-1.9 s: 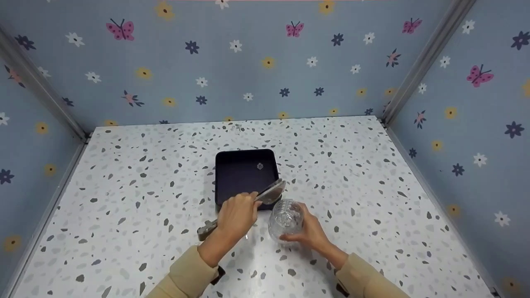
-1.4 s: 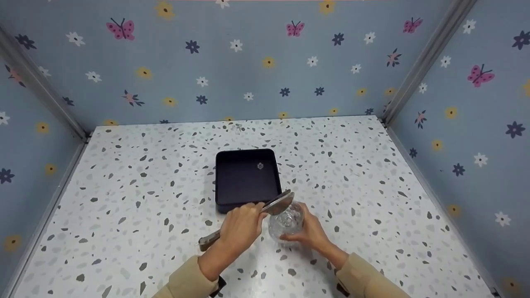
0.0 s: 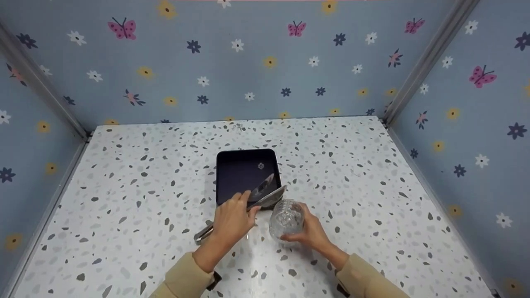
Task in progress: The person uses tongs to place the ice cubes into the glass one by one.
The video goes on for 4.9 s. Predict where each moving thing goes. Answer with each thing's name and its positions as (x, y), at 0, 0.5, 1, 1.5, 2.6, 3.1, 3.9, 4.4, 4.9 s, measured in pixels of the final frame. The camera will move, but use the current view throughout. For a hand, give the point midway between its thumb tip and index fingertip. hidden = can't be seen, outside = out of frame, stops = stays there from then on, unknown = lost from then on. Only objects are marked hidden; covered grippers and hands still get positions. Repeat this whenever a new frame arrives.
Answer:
metal tongs: (241, 210) (238, 200) (238, 191) (240, 184) (242, 181) (243, 182) (242, 181) (238, 181) (236, 185)
left hand: (249, 195) (245, 185) (242, 177) (243, 173) (247, 169) (246, 170) (244, 169) (240, 173) (242, 175)

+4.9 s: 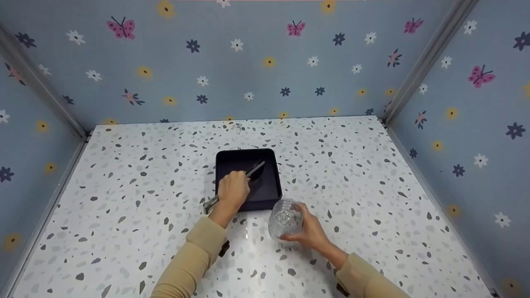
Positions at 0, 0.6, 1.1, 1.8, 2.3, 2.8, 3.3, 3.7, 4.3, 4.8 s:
metal tongs: (235, 185) (242, 197) (245, 208) (248, 217) (246, 216) (231, 209) (209, 203) (191, 203) (179, 209) (179, 212)
clear ice cube: hidden (275, 174) (286, 186) hidden hidden hidden hidden hidden hidden hidden
left hand: (241, 175) (250, 185) (256, 195) (259, 204) (256, 201) (238, 192) (214, 184) (195, 182) (181, 190) (180, 194)

